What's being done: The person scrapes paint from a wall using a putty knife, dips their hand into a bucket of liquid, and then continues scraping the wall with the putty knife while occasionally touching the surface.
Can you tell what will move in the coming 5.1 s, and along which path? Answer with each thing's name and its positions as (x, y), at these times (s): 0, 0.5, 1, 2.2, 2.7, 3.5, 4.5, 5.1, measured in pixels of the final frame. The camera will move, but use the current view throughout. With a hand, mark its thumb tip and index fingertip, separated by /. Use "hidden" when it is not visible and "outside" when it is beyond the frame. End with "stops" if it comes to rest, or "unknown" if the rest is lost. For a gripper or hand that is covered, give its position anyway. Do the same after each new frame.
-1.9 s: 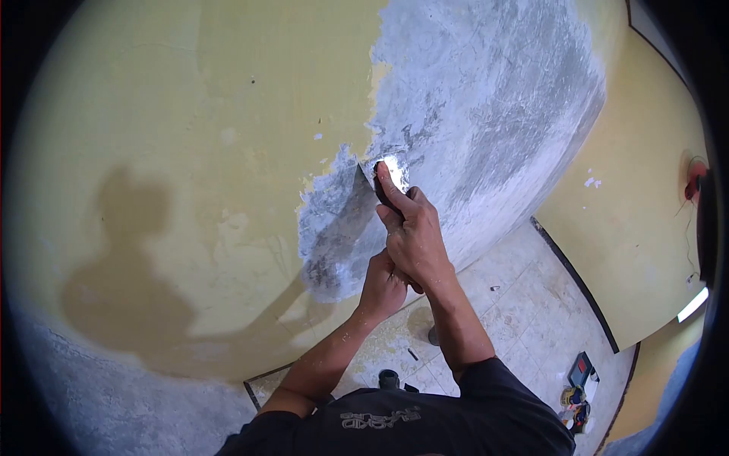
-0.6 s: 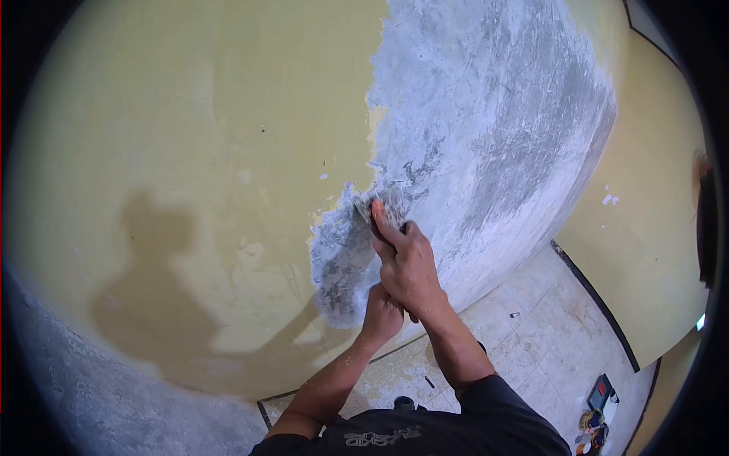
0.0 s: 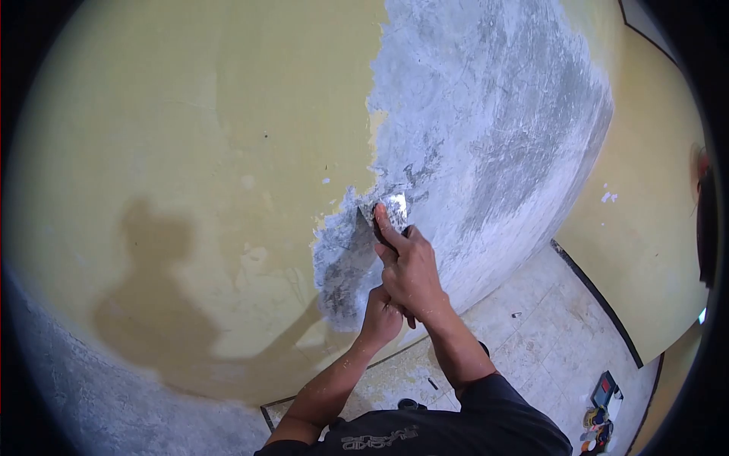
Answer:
metal putty knife with wooden handle: (390, 223) (389, 215) (392, 215) (382, 199) (380, 234) (349, 230) (333, 228) (346, 255)
left hand: (403, 282)/(412, 302) (408, 281)/(419, 305) (405, 278)/(416, 299) (397, 265)/(407, 292) (392, 289)/(406, 308) (366, 291)/(378, 311) (351, 288)/(366, 318) (359, 306)/(373, 332)
right hand: (381, 252)/(378, 210) (382, 248)/(377, 205) (386, 243)/(381, 197) (373, 230)/(370, 182) (373, 257)/(369, 217) (341, 256)/(334, 211) (326, 259)/(320, 208) (337, 280)/(330, 242)

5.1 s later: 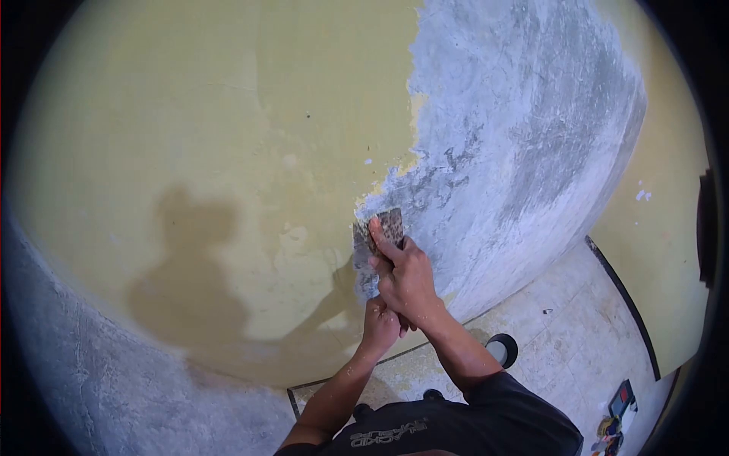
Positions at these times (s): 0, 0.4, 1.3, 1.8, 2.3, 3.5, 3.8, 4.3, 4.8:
metal putty knife with wooden handle: (385, 237) (380, 241) (377, 254) (379, 250) (394, 268) (511, 353) (496, 359) (504, 358) (521, 311)
left hand: (396, 290)/(408, 316) (394, 296)/(408, 321) (391, 308)/(399, 332) (392, 306)/(397, 323) (402, 309)/(413, 326) outside (408, 437)/(405, 437) (418, 434)/(416, 438) (422, 432)/(415, 432)
right hand: (375, 262)/(370, 223) (373, 267)/(366, 227) (368, 281)/(366, 241) (364, 279)/(366, 238) (386, 288)/(405, 240) (508, 354)/(507, 359) (493, 359)/(494, 362) (506, 360)/(504, 363) (522, 317)/(524, 308)

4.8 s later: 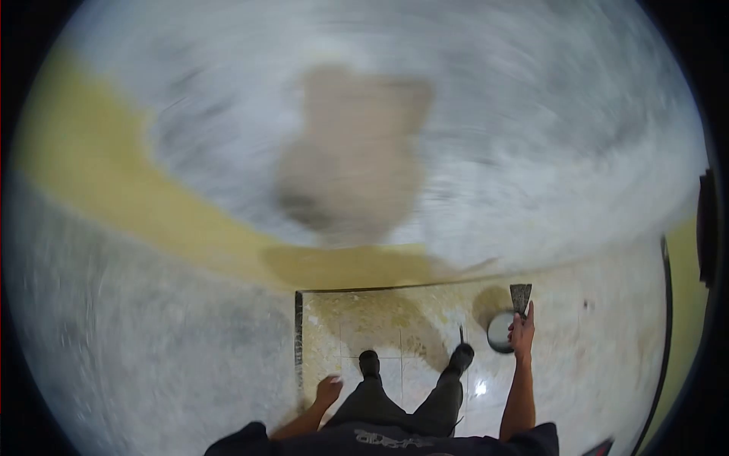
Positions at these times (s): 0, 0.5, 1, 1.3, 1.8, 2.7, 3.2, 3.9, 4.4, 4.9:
metal putty knife with wooden handle: (521, 307) (234, 241) (186, 200) (174, 194) (167, 196) (171, 207) (173, 203) (174, 197) (177, 196) (165, 191)
left hand: (340, 384)/(338, 380) (230, 290)/(238, 260) (178, 267)/(199, 231) (168, 265)/(193, 230) (161, 263)/(183, 243) (158, 259)/(184, 256) (160, 256)/(184, 257) (163, 250)/(186, 252) (163, 247)/(190, 246) (160, 241)/(182, 247)
right hand: (516, 316)/(529, 303) (236, 273)/(241, 238) (215, 230)/(188, 190) (202, 228)/(177, 186) (191, 232)/(175, 190) (195, 231)/(179, 191) (199, 238)/(182, 187) (198, 234)/(179, 184) (201, 235)/(182, 183) (189, 234)/(169, 184)

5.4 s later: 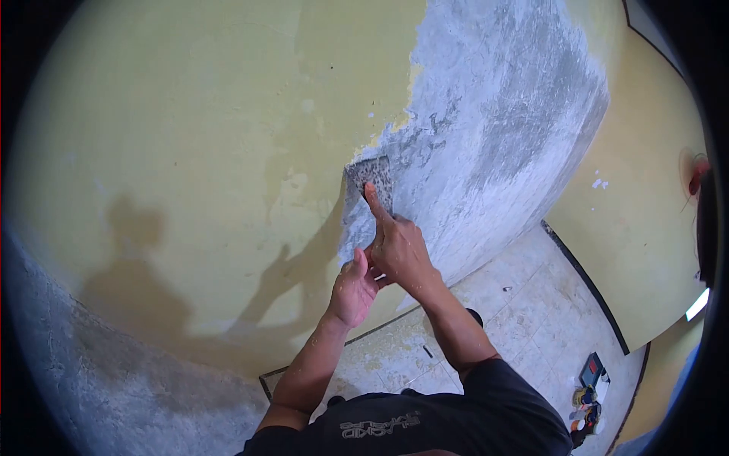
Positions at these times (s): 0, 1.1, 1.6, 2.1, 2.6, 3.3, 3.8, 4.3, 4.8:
metal putty knife with wooden handle: (375, 189) (381, 171) (388, 166) (405, 131) (437, 284) (437, 274) (393, 177) (395, 174) (392, 182)
left hand: (348, 249)/(391, 245) (350, 233)/(393, 227) (357, 229)/(397, 222) (378, 217)/(405, 198) (394, 252)/(388, 209) (346, 121)/(352, 87) (344, 121)/(354, 88) (337, 127)/(342, 94) (339, 126)/(351, 90)
right hand: (379, 233)/(373, 188) (385, 216)/(378, 172) (391, 211)/(384, 165) (414, 175)/(413, 132) (441, 300)/(440, 273) (438, 289)/(435, 267) (394, 205)/(390, 169) stops

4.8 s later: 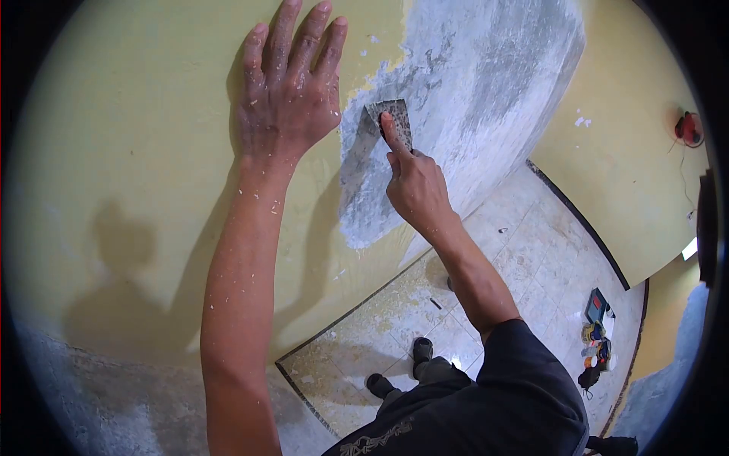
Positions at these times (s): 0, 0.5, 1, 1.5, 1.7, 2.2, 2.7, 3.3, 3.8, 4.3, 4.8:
metal putty knife with wooden handle: (393, 128) (395, 116) (395, 121) (398, 102) (389, 125) (386, 122) (383, 135) (425, 88) (441, 241) (463, 226) (393, 169)
right hand: (396, 153)/(385, 110) (399, 147)/(386, 102) (396, 163)/(382, 112) (392, 147)/(387, 98) (392, 159)/(379, 108) (391, 161)/(377, 104) (391, 166)/(374, 105) (422, 121)/(433, 77) (446, 253)/(430, 228) (469, 236)/(455, 212) (457, 265)/(442, 229)

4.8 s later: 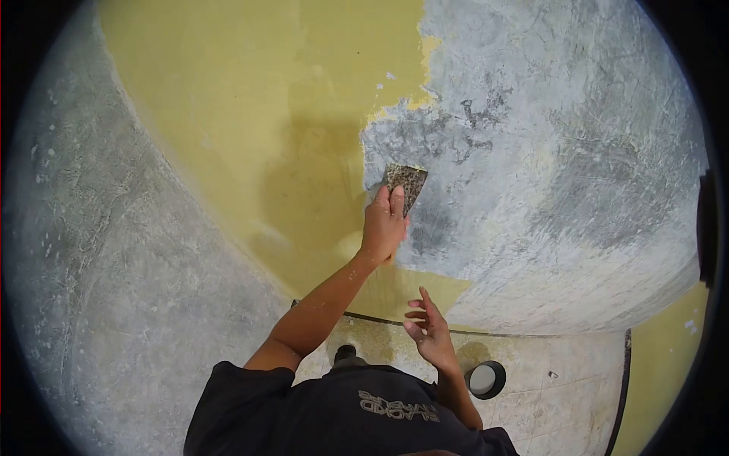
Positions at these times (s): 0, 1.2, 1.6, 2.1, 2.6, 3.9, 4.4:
metal putty knife with wooden handle: (401, 199) (420, 159) (416, 159) (419, 149) (416, 152) (438, 149) (429, 165)
left hand: (402, 188)/(402, 206) (415, 136)/(421, 152) (415, 171)/(388, 128) (415, 169)/(410, 124) (410, 166)/(411, 126) (425, 122)/(441, 148) (416, 116)/(425, 159)
right hand: (406, 323)/(424, 287) (415, 249)/(446, 208) (407, 209)/(437, 174) (407, 196)/(430, 157) (406, 198)/(430, 155) (440, 124)/(442, 138) (434, 123)/(423, 149)

